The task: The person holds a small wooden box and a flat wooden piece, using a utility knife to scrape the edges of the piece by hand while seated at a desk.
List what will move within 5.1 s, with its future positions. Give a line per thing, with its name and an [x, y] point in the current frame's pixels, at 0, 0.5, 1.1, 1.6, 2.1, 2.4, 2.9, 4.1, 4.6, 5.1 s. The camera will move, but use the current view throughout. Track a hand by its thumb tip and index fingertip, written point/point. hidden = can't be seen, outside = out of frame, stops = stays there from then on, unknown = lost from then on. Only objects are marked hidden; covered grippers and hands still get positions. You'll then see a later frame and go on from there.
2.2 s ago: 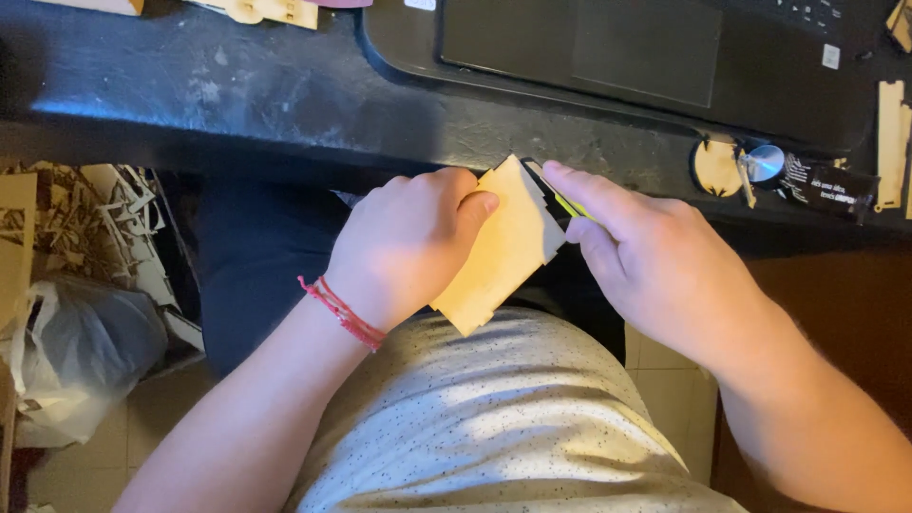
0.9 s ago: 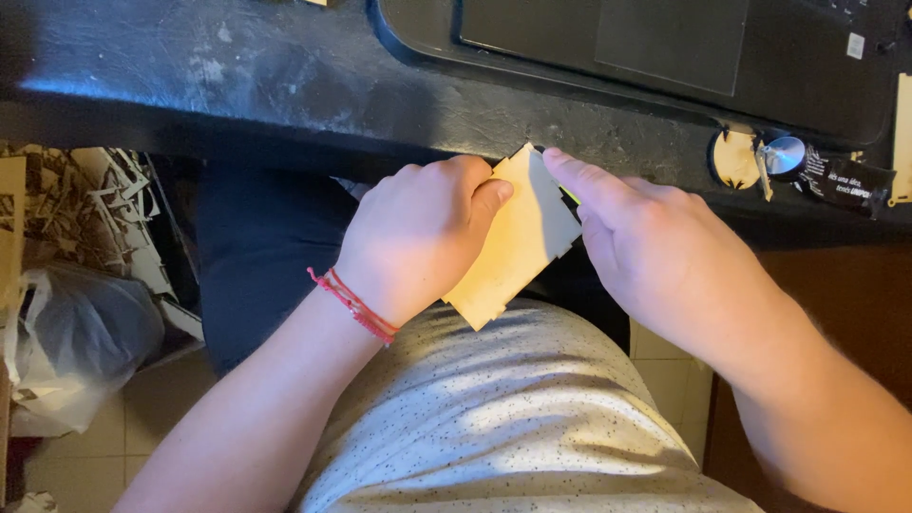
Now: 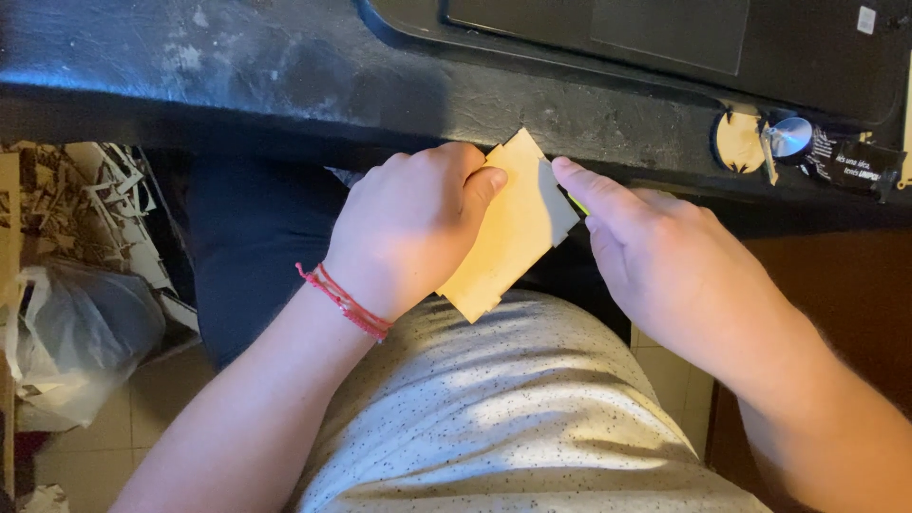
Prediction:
flat notched wooden panel: [506, 225] [505, 224] [547, 243] [625, 380] [623, 427] [620, 442] [617, 463] [573, 298] [579, 295] [429, 380]
yellow utility knife: [579, 205] [583, 215] [732, 250] [751, 357] [734, 412] [713, 455] [725, 481] hidden [671, 289] [678, 357]
thin wooden offcut strip: hidden hidden hidden hidden hidden [634, 423] [626, 452] [97, 176] hidden hidden
left hand: [494, 172]/[462, 207] [495, 172]/[463, 203] [502, 227]/[488, 211] [582, 382]/[556, 376] [630, 393]/[617, 405] [623, 408]/[590, 431] [603, 416]/[579, 474] [77, 203]/[122, 202] [228, 275]/[262, 256] [487, 297]/[487, 383]
right hand: [610, 236]/[565, 166] [615, 246]/[571, 175] [669, 279]/[661, 235] [671, 370]/[672, 361] [644, 419]/[637, 379] [617, 436]/[601, 400] [624, 454]/[617, 417] [570, 280]/[561, 273] [611, 288]/[620, 309] [584, 359]/[578, 302]

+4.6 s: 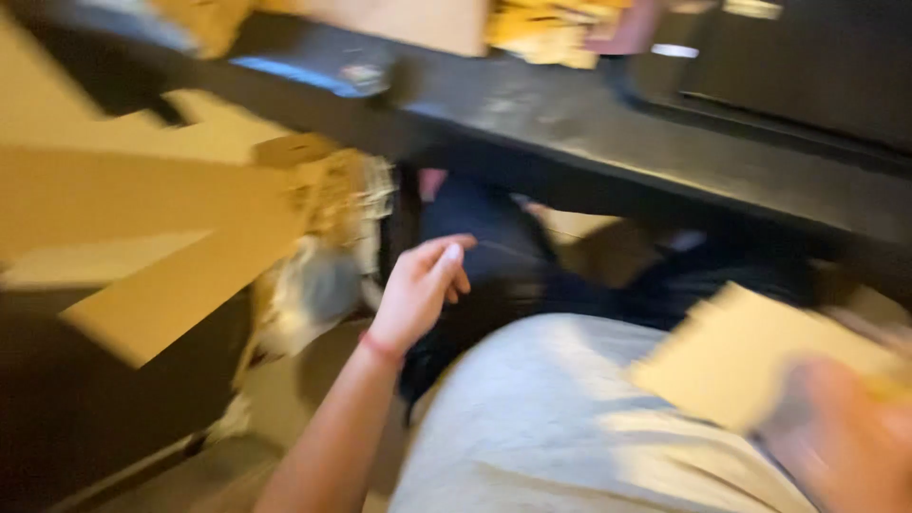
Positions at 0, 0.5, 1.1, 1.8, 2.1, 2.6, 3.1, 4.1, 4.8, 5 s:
flat notched wooden panel: [755, 363] [610, 337] [662, 362] [663, 426] [659, 430] [662, 433] [664, 442] [658, 439] [650, 436] [651, 436]
yellow utility knife: [886, 385] [869, 367] [809, 381] [746, 406] [727, 418] [737, 439] [739, 444] [740, 466] [721, 462] [715, 461]
left hand: [457, 249]/[476, 245] [674, 286]/[659, 353] [663, 286]/[629, 309] [661, 348]/[626, 364] [654, 357]/[624, 371] [661, 362]/[632, 374] [664, 379]/[642, 381] [655, 371]/[643, 381] [647, 371]/[631, 376] [654, 377]/[642, 373]
right hand: [799, 366]/[807, 391] [762, 351]/[765, 301] [719, 407]/[760, 427] outside/[727, 405] outside/[693, 401] outside/[754, 448] outside/[750, 459] outside/[732, 457] outside/[755, 481] outside/[753, 485]

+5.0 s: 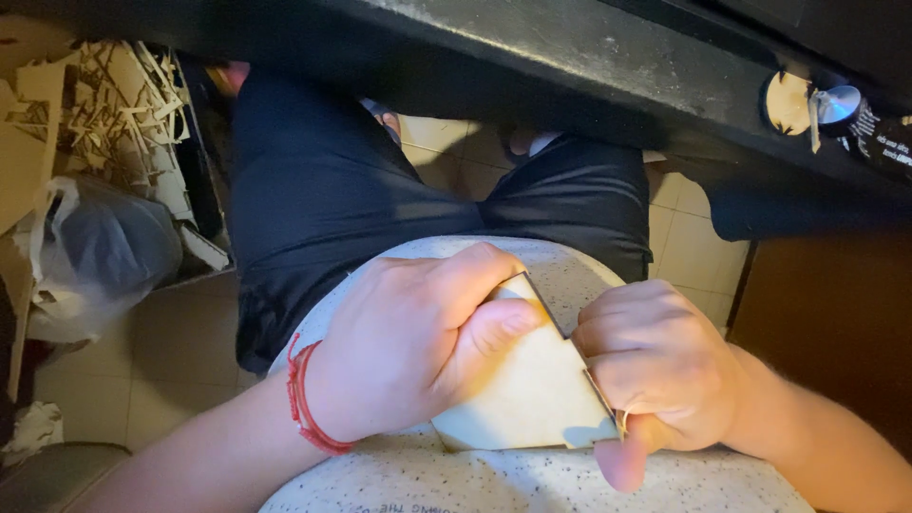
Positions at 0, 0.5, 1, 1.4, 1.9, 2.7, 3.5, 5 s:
flat notched wooden panel: [524, 375] [469, 349] [238, 356] [194, 347] [280, 347] [476, 304] [530, 421] [535, 440]
yellow utility knife: [594, 396] [581, 399] [196, 210] outside [453, 354] [647, 277] [582, 364] [607, 423]
small wood shaving: [623, 423] [622, 406] outside hidden hidden hidden hidden hidden
left hand: [523, 310]/[509, 303] [444, 268]/[454, 272] [173, 236]/[230, 295] [64, 260]/[158, 265] [139, 306]/[247, 271] [336, 289]/[449, 256] [507, 360]/[467, 370] [520, 396]/[455, 398]
right hand: [628, 473]/[621, 398] [623, 470]/[608, 382] outside outside [332, 371]/[354, 349] [553, 292]/[611, 315] outside/[551, 326] [623, 417]/[590, 397]

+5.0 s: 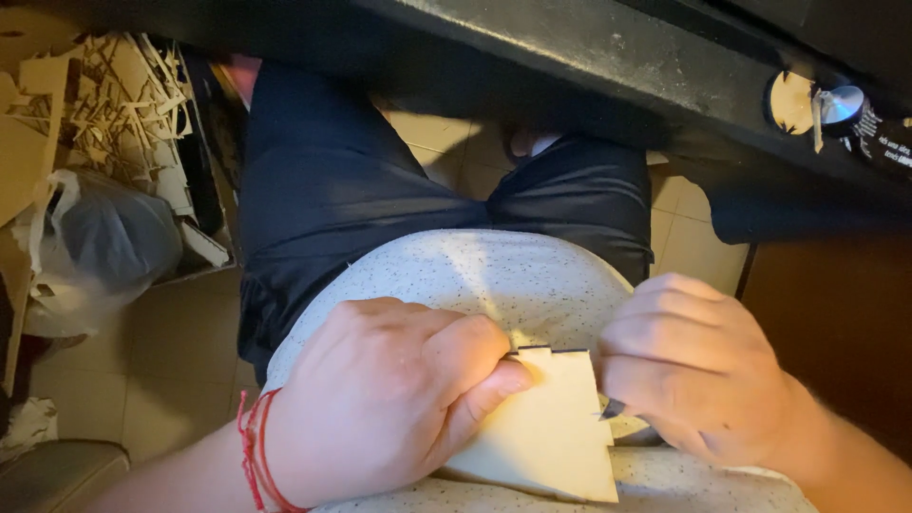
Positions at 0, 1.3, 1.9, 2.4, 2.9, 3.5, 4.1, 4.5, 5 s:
flat notched wooden panel: [539, 425] [532, 441] [538, 430] [541, 444] [538, 446] [545, 455] [544, 457] [530, 439] [511, 433]
yellow utility knife: [613, 409] [592, 401] [678, 361] [675, 316] [671, 269] hidden hidden [690, 339] [676, 240]
left hand: [524, 379]/[456, 382] [513, 394]/[468, 394] [521, 389]/[456, 398] [535, 410]/[472, 403] [533, 412]/[472, 401] [535, 431]/[472, 409] [535, 429]/[474, 404] [523, 409]/[460, 400] [503, 393]/[444, 391]
right hand: [630, 401]/[595, 383] [597, 388]/[570, 369] [665, 454]/[602, 392] [634, 314]/[610, 307] [641, 358]/[586, 347] [623, 462]/[604, 404] [618, 455]/[573, 387] [630, 327]/[624, 361] [576, 240]/[632, 245]

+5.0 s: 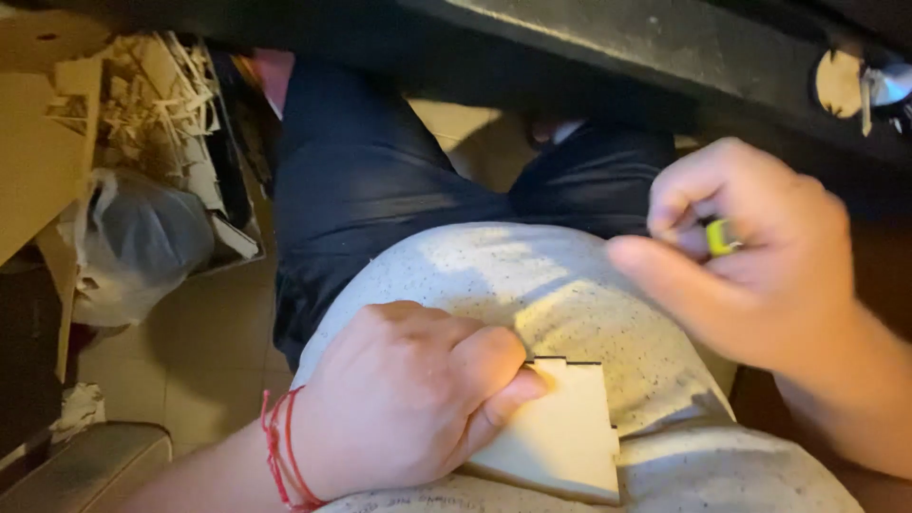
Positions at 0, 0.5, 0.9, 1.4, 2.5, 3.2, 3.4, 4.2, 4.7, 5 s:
flat notched wooden panel: [549, 429] [529, 406] [539, 405] [540, 408] outside [565, 322] [560, 307] [565, 319] [564, 326] [568, 331]
yellow utility knife: [717, 237] [657, 311] [689, 347] [698, 344] hidden [708, 208] [709, 222] hidden hidden hidden
left hand: [541, 391]/[480, 387] [515, 354]/[472, 361] [523, 355]/[467, 365] [525, 358]/[471, 367] unknown
right hand: [611, 237]/[669, 241] [663, 334]/[614, 299] [648, 399]/[604, 370] [634, 395]/[602, 363] unknown

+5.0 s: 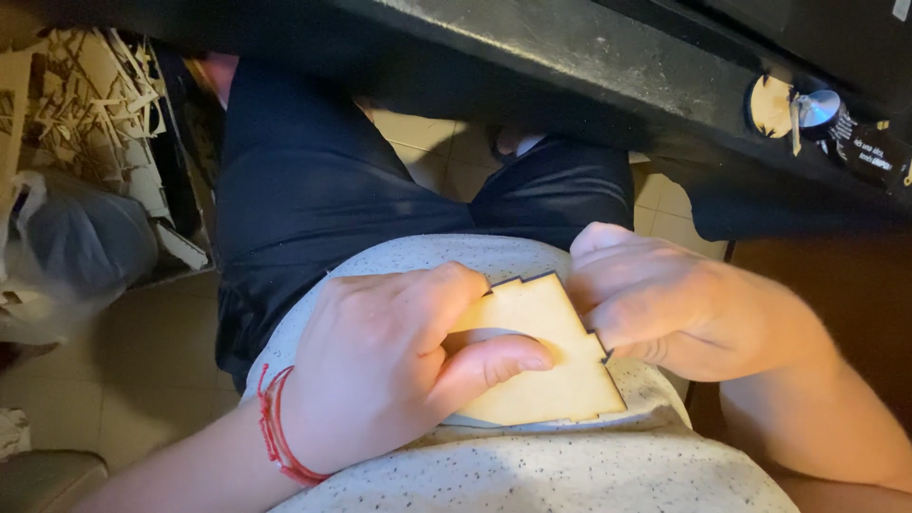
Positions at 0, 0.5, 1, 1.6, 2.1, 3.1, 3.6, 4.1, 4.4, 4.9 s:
flat notched wooden panel: [524, 353] [507, 350] [510, 346] [519, 355] [518, 351] [512, 358] stops
yellow utility knife: hidden [634, 296] [602, 310] [592, 303] [591, 291] [614, 353] [593, 373] [597, 385] [596, 388] hidden
left hand: [541, 361]/[435, 344] [511, 350]/[419, 335] [513, 341]/[417, 338] [531, 363]/[432, 347] [530, 366]/[432, 343] [514, 361]/[428, 333] [512, 361]/[437, 327] [515, 365]/[428, 331] stops
right hand: [624, 355]/[614, 364] [608, 356]/[593, 336] [621, 381]/[570, 343] [607, 367]/[550, 332] [599, 356]/[547, 317] [659, 506]/[580, 347] [613, 477]/[598, 365] [611, 473]/[592, 375] [611, 468]/[601, 375] [610, 468]/[616, 384]

